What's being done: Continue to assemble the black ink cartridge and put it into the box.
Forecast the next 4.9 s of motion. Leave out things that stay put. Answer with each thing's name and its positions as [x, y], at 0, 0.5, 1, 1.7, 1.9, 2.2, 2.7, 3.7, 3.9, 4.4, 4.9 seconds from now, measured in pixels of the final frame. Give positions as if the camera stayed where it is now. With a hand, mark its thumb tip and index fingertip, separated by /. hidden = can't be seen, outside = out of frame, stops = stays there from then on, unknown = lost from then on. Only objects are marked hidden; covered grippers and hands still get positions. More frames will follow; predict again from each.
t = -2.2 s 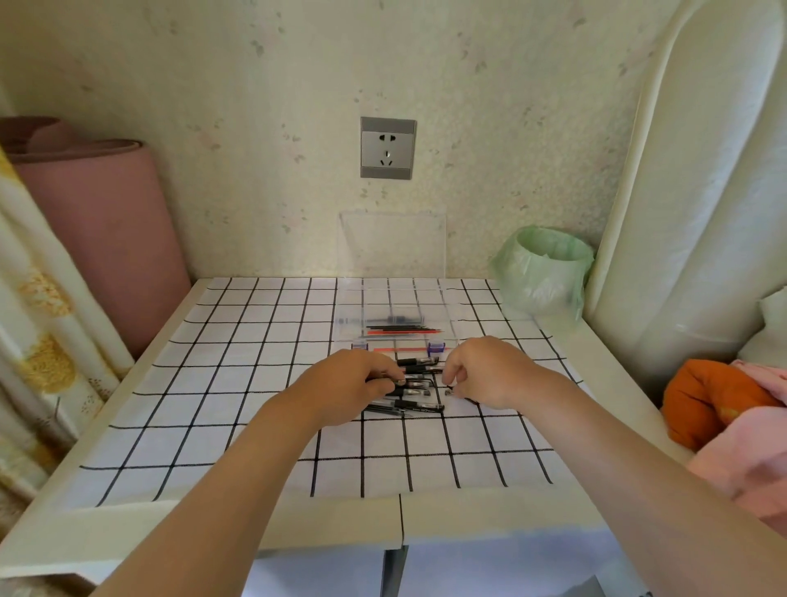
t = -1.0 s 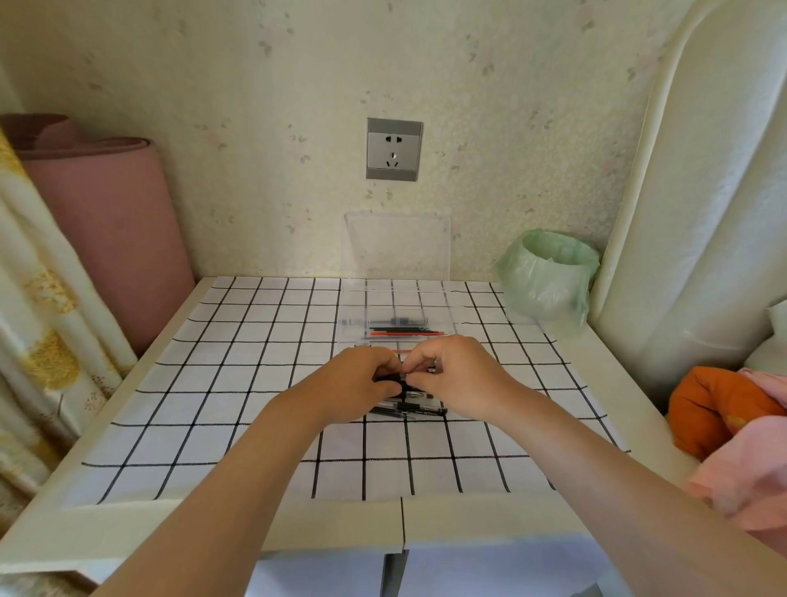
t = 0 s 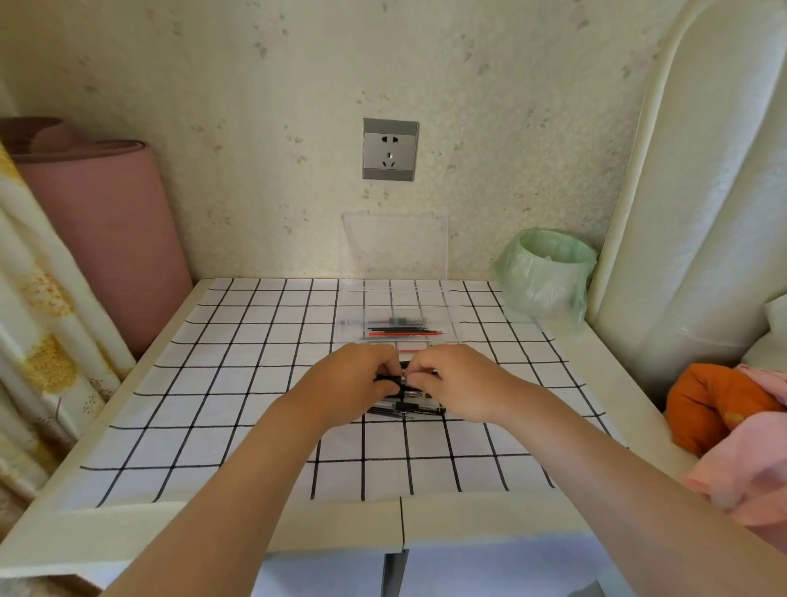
black gel pen with clear barrel: [381, 377] [382, 377] [383, 376] [386, 375] [386, 375] [384, 376] [388, 374] [387, 369] [392, 366] [388, 375] [388, 299]
clear pen cap with black clip: hidden hidden hidden hidden hidden [462, 394] [458, 392] [425, 361] [428, 362] [420, 326] [414, 297]
left hand: [398, 384]/[401, 376] [398, 381]/[401, 376] [399, 379]/[404, 375] [402, 380]/[405, 378] [401, 381]/[406, 378] [408, 379]/[409, 372] [410, 369]/[401, 385] [396, 375]/[396, 380] [399, 369]/[399, 381] [393, 381]/[395, 356] [363, 363]/[363, 316]
right hand: [407, 378]/[402, 379] [405, 389]/[404, 376] [410, 380]/[409, 374] [410, 378]/[406, 379] [410, 377]/[406, 381] [441, 359]/[440, 365] [459, 392]/[452, 387] [407, 370]/[398, 360] [411, 365]/[411, 371] [399, 373]/[388, 377] [415, 295]/[405, 292]

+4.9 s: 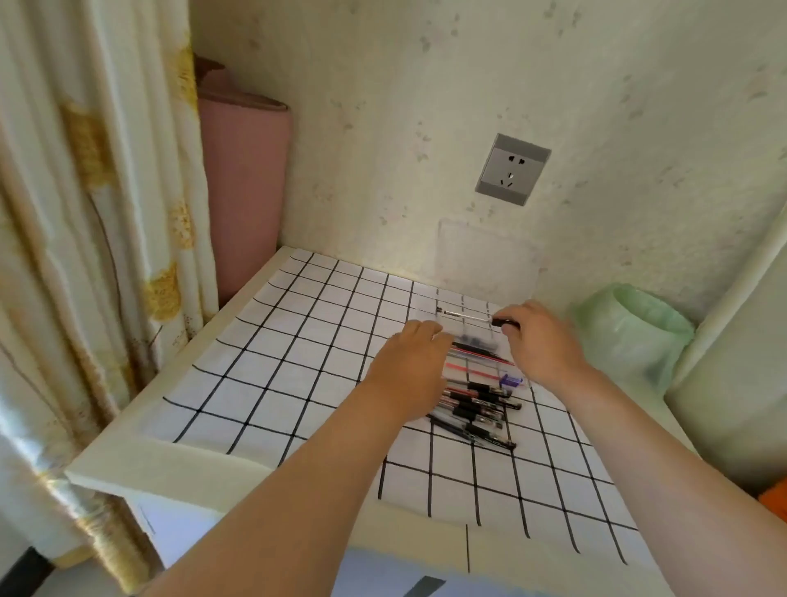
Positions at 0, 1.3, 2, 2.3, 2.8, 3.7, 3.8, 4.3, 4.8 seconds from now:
black gel pen with clear barrel: [477, 316] [461, 335] stops
black gel pen with clear barrel: [473, 430] [473, 430] [469, 411] [466, 407] [455, 399] [444, 414] [446, 413] [459, 399] [459, 401]
clear pen cap with black clip: [500, 443] [500, 443] [493, 420] [490, 413] hidden hidden hidden hidden hidden
left hand: [444, 374]/[454, 327] [445, 386]/[457, 382] [479, 421]/[485, 401] [482, 415]/[483, 411] [472, 405]/[470, 415] [465, 419]/[462, 420] [466, 416]/[466, 418] [483, 402]/[481, 403] [482, 408]/[474, 414]
right hand: [507, 321]/[493, 314] [485, 383]/[469, 384] [498, 425]/[496, 421] [493, 417]/[493, 424] [483, 402]/[483, 418] [520, 435]/[507, 414] [517, 414]/[506, 405] [487, 411]/[484, 413] [480, 413]/[480, 419]

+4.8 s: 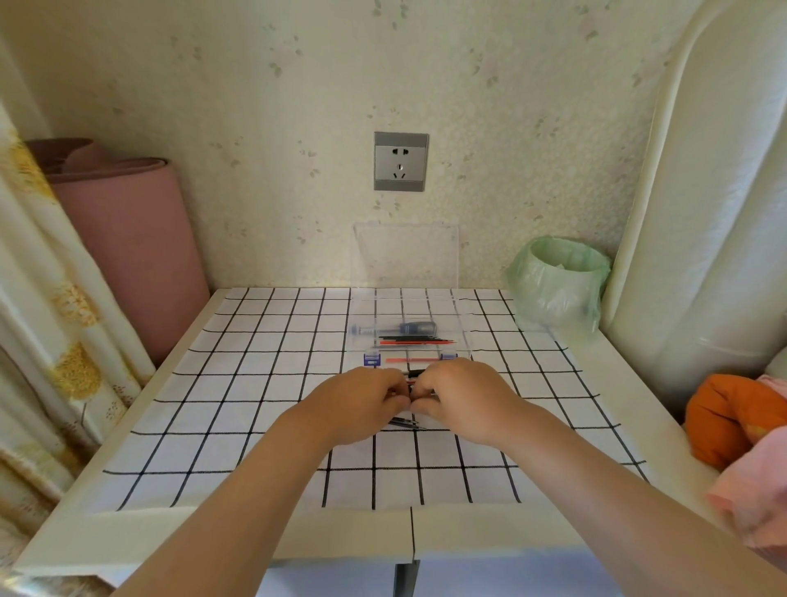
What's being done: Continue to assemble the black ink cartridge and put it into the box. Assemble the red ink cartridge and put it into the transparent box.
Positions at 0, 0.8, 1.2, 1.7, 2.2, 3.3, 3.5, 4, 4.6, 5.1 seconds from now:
black gel pen with clear barrel: [396, 393] [393, 403] [393, 404] [392, 402] [294, 381] [358, 399] [363, 396] [326, 355] [330, 360] [331, 359]
thin black ink cartridge: hidden hidden hidden hidden [394, 388] [389, 431] [389, 427] [391, 418] stops
left hand: [408, 394]/[404, 402] [404, 404]/[399, 424] [405, 403]/[397, 427] [406, 403]/[394, 424] [336, 387]/[332, 392] [377, 421]/[381, 405] [380, 409]/[381, 406] [363, 353]/[366, 318] [362, 358]/[363, 333] [377, 354]/[366, 320]
right hand: [407, 400]/[412, 405] [411, 417]/[415, 413] [408, 420]/[414, 412] [412, 415]/[416, 408] [438, 390]/[438, 394] [436, 419]/[437, 409] [436, 423]/[438, 413] [436, 333]/[430, 334] [426, 333]/[420, 342] [423, 337]/[421, 344]

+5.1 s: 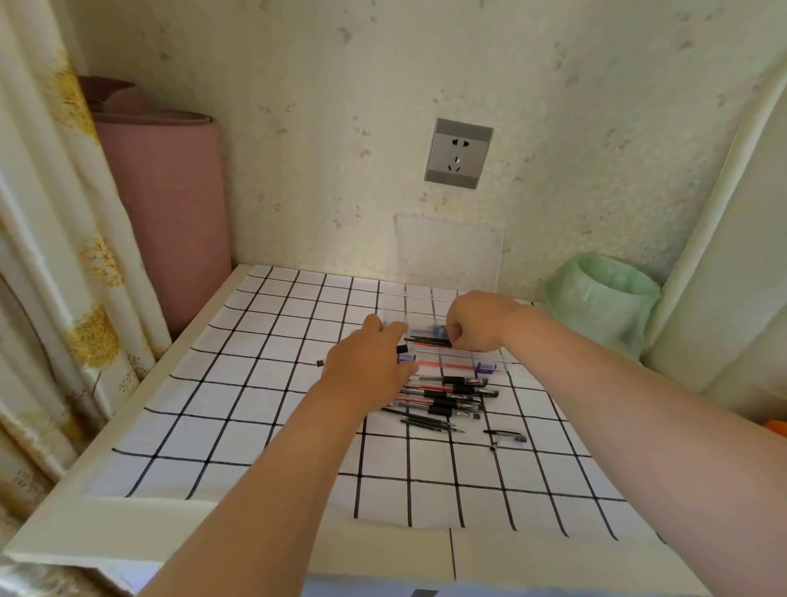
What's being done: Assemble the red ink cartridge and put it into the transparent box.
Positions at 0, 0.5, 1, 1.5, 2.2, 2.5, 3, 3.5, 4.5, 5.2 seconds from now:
black gel pen with clear barrel: [366, 354] [358, 366] [370, 364] [393, 362] [429, 377] [430, 378] [431, 387] stops
thin black ink cartridge: [437, 341] [445, 358] [456, 375] [464, 372] [456, 381] [446, 381] hidden hidden hidden hidden
small metal pen tip: [492, 448] [492, 448] [492, 448] [492, 448] [492, 448] [492, 448] [492, 448] [476, 423] [456, 397] [456, 393]
left hand: [417, 355]/[406, 317] [402, 360]/[403, 367] [414, 363]/[418, 368] [419, 357]/[435, 364] [447, 378]/[468, 377] [451, 379]/[459, 374] [442, 390]/[461, 394] [448, 400]/[461, 407] [448, 401]/[452, 395] [454, 398]/[458, 390]
right hand: [461, 343]/[457, 349] [482, 360]/[468, 359] [506, 381]/[489, 377] [513, 382]/[500, 381] [498, 385]/[484, 383] [487, 390]/[463, 355] [506, 420]/[482, 415] [483, 426]/[476, 420] [462, 403]/[458, 395] [461, 398]/[461, 397]

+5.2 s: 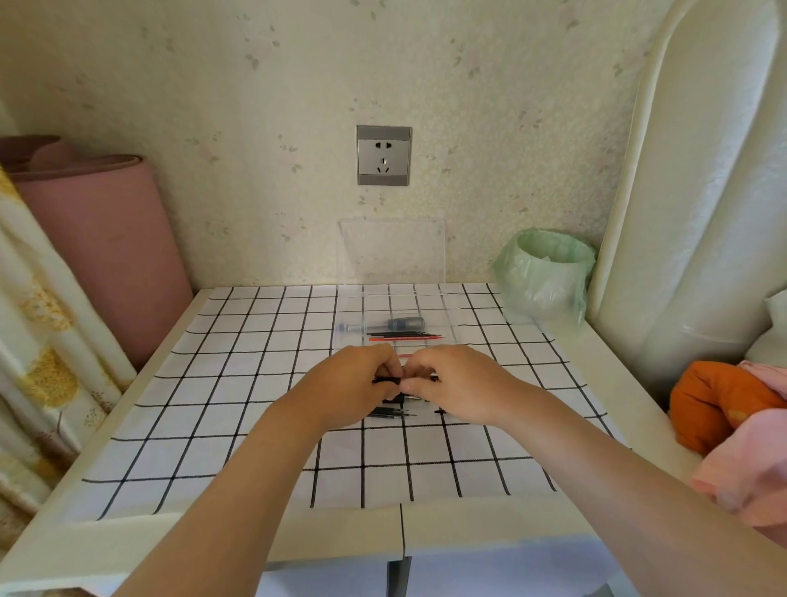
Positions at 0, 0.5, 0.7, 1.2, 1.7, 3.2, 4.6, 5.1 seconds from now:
black gel pen with clear barrel: [380, 379] [380, 379] [381, 379] [381, 379] [378, 379] [382, 377] [377, 313] [380, 310]
clear pen cap with black clip: [441, 411] [441, 411] [441, 411] [441, 411] [441, 411] [422, 374] [407, 314] [407, 309]
left hand: [397, 385]/[400, 378] [398, 385]/[401, 378] [397, 385]/[401, 378] [397, 384]/[402, 377] [396, 381]/[402, 379] [390, 383]/[403, 385] [373, 366]/[364, 326] [369, 359]/[374, 342]
right hand: [401, 384]/[405, 383] [405, 387]/[405, 375] [402, 377]/[404, 384] [404, 384]/[404, 379] [440, 389]/[429, 383] [411, 378]/[401, 381] [412, 313]/[401, 306] [410, 336]/[393, 336]

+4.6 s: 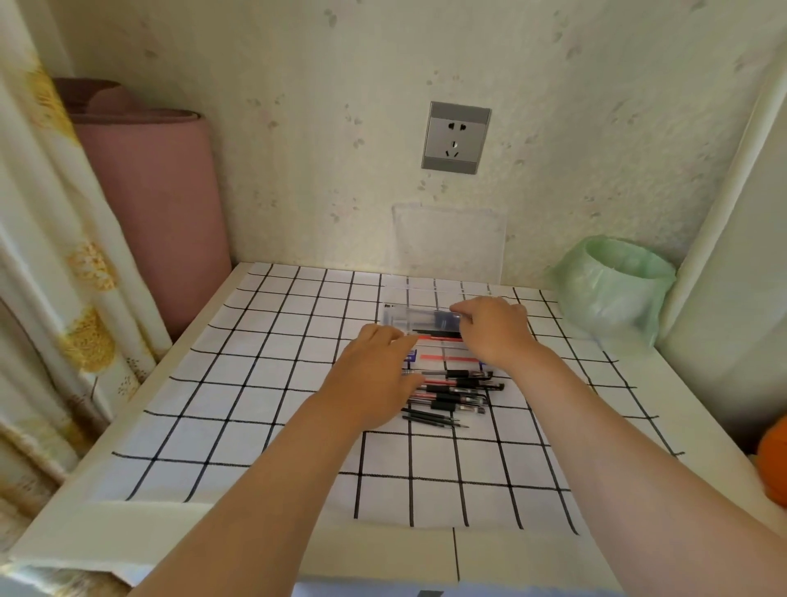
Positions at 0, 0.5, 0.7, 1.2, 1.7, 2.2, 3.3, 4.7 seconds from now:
clear pen cap with black clip: hidden hidden hidden [475, 399] [477, 382] hidden [501, 403] [519, 427]
left hand: [426, 368]/[417, 322] [424, 360]/[429, 341] [428, 381]/[437, 374] [433, 392]/[437, 381] [445, 378]/[441, 390] [447, 376]/[452, 386] [451, 380]/[448, 381] [454, 376]/[457, 385]
right hand: [465, 314]/[451, 305] [469, 340]/[451, 337] [474, 381]/[459, 381] [475, 402]/[466, 392] [466, 382]/[457, 370] [452, 381]/[451, 386] [505, 394]/[486, 396] [465, 397]/[474, 376]

